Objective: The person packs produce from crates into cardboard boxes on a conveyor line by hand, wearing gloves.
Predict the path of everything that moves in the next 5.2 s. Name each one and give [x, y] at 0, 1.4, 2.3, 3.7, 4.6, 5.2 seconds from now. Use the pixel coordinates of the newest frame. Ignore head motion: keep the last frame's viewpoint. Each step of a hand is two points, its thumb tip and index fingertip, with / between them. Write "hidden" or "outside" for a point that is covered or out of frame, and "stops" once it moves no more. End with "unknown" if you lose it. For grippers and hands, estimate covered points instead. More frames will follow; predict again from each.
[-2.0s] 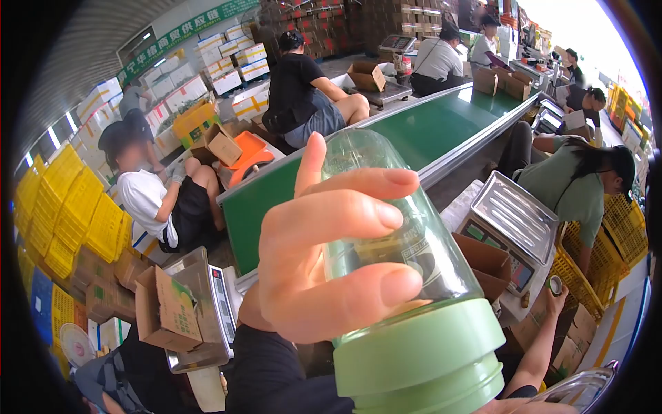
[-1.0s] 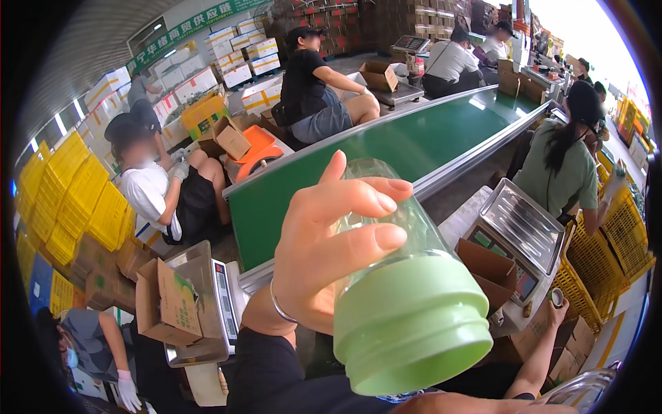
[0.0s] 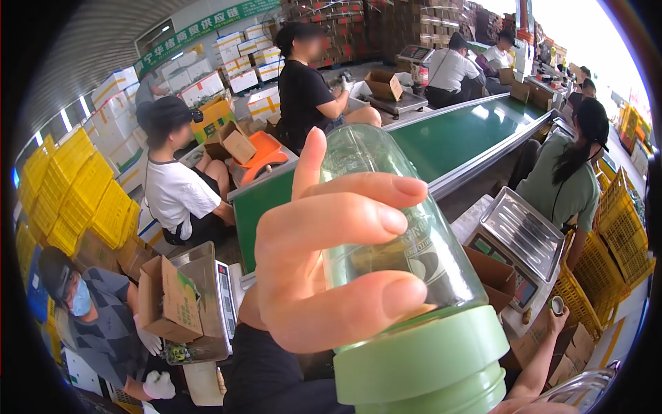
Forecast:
clear bottle with green rim: [398, 269] [381, 257] [406, 257] [411, 244] [398, 221] [409, 224]
green bottle lid: [558, 306] [502, 243] [527, 289] [432, 223] [410, 205] [419, 202]
left hand: [395, 302]/[412, 287] [402, 277]/[383, 200] [409, 271]/[399, 223] [419, 259]/[431, 218] [414, 220]/[402, 197] [421, 228]/[411, 206]
right hand: [552, 308]/[565, 304] [502, 273]/[510, 204] [528, 315]/[543, 257] [447, 240]/[411, 207] [439, 118]/[440, 105] [411, 201]/[417, 180]

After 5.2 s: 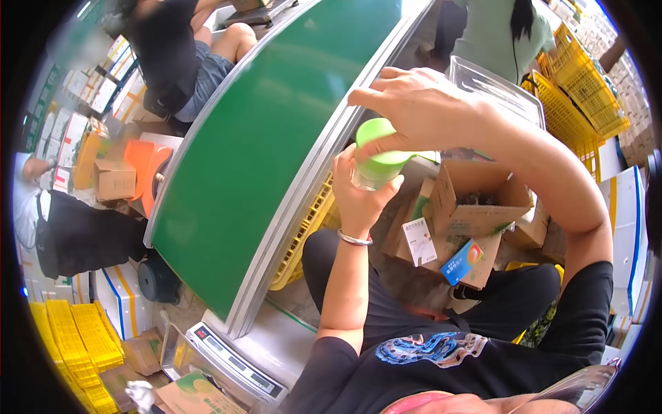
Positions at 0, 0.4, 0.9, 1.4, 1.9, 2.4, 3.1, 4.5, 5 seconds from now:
clear bottle with green rim: [372, 172] [363, 157] [368, 124] hidden hidden hidden [365, 139] stops
green bottle lid: [383, 145] [377, 132] [387, 105] hidden hidden hidden [367, 131] stops
white printed card: [419, 241] [419, 241] [419, 241] [419, 241] [419, 241] [419, 241] [413, 230] [352, 162] [355, 161]
blue printed card: [462, 262] [462, 262] [462, 262] [462, 262] [462, 262] [462, 262] [462, 282] hidden hidden
left hand: [398, 177]/[364, 146] [402, 163]/[370, 133] [405, 132]/[377, 103] [345, 142]/[329, 126] [334, 148]/[325, 133] [387, 181]/[379, 171] [431, 249]/[407, 213] [335, 154]/[335, 142] [332, 159]/[335, 144]
right hand: [373, 153]/[363, 107] [382, 159]/[369, 118] [389, 124]/[381, 89] [385, 137]/[372, 115] [362, 134]/[360, 121] [425, 206]/[423, 195] [480, 279]/[470, 260] [358, 161]/[354, 156] [365, 164]/[375, 166]

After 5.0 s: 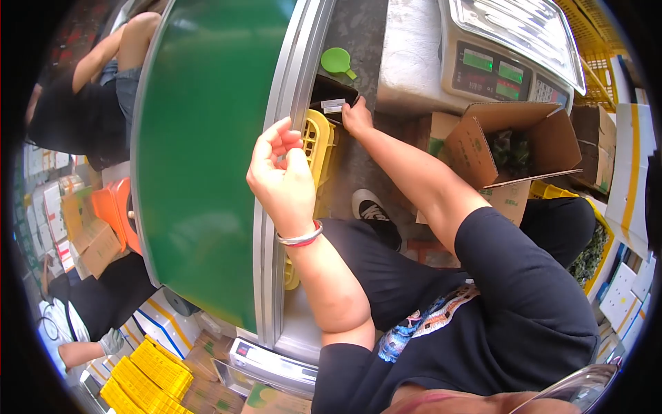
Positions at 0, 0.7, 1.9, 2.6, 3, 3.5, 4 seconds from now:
open cardboard box: [513, 147] [513, 147] [517, 169] [524, 185] stops
left hand: [291, 150]/[288, 123] [289, 148]/[285, 122] [512, 223]/[517, 221] [558, 280]/[558, 256] [497, 245]/[493, 241] [515, 270]/[508, 261] [517, 281]/[513, 271]
right hand: [345, 103]/[359, 100] [342, 96]/[367, 98] [532, 170]/[538, 155] [581, 250]/[592, 245] [525, 245]/[528, 241] [518, 271]/[515, 259] [523, 254]/[517, 249]

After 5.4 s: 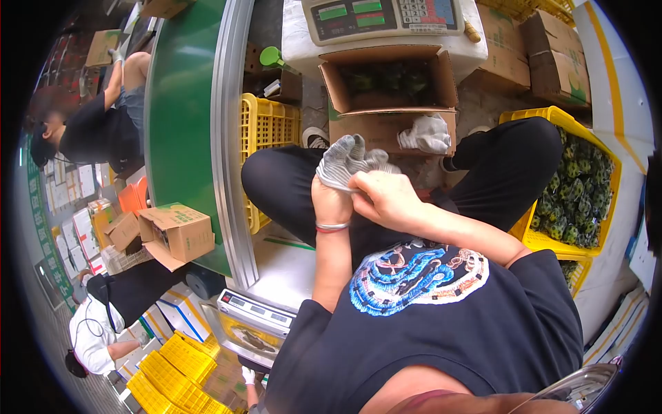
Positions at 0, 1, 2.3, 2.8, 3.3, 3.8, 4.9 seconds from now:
left hand: [337, 156]/[349, 143] [270, 136]/[290, 103] [213, 114]/[217, 78] [206, 105]/[219, 71] [293, 72]/[280, 67] [290, 90]/[298, 79] [405, 126]/[400, 111]
right hand: [357, 196]/[357, 186] [325, 198]/[329, 189] [303, 120]/[303, 114] [333, 159]/[339, 154] [307, 133]/[300, 126] [291, 187]/[288, 184] [431, 119]/[424, 114]

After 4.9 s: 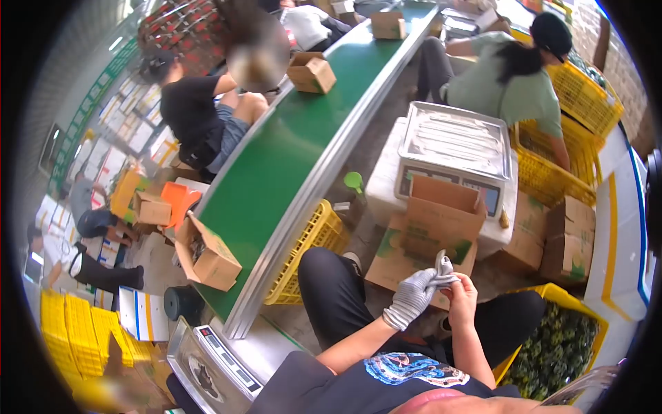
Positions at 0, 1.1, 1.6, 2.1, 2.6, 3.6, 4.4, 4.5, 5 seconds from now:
open cardboard box: [445, 215] [445, 215] [445, 215] [445, 215] [445, 215] [439, 225] [435, 219] stops
left hand: [435, 279]/[435, 268] [440, 268]/[440, 260] [441, 266]/[443, 260] [456, 280]/[462, 279] [468, 271]/[459, 277] [407, 213]/[413, 209] [398, 215]/[407, 212] [402, 217]/[410, 213] [409, 214]/[413, 211]
right hand: [453, 280]/[450, 275] [443, 243]/[435, 229] [464, 229]/[456, 217] [526, 218]/[499, 184] [485, 218]/[495, 212] [451, 263]/[476, 230] [452, 265]/[477, 226] [449, 263]/[474, 227] [464, 280]/[498, 240]

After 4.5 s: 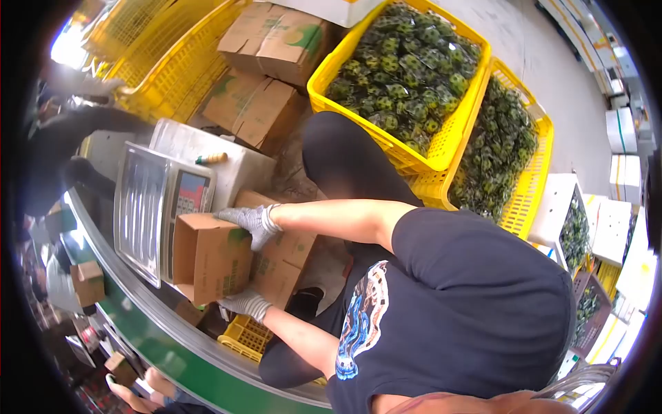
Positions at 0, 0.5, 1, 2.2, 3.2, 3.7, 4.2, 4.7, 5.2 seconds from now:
open cardboard box: [212, 257] [210, 275] [213, 255] [418, 73] [422, 75] [426, 100] [401, 89] [374, 115] [386, 111]
plastic-wrapped green fruit: hidden hidden hidden hidden hidden [489, 135] [389, 123] [381, 160] [389, 160]
left hand: [214, 295]/[211, 279] [209, 290]/[209, 275] [212, 285]/[211, 271] [357, 104]/[369, 91] [354, 107]/[361, 93] [356, 110]/[366, 100] [346, 109]/[360, 96] [341, 140]/[356, 128] [337, 126]/[349, 113]
right hand: [255, 251]/[216, 216] [265, 258]/[217, 213] [286, 253]/[234, 188] [501, 111]/[515, 91] [471, 132]/[468, 118] [483, 147]/[490, 127] [471, 96]/[461, 74] [476, 107]/[487, 106] [495, 127]/[493, 109]

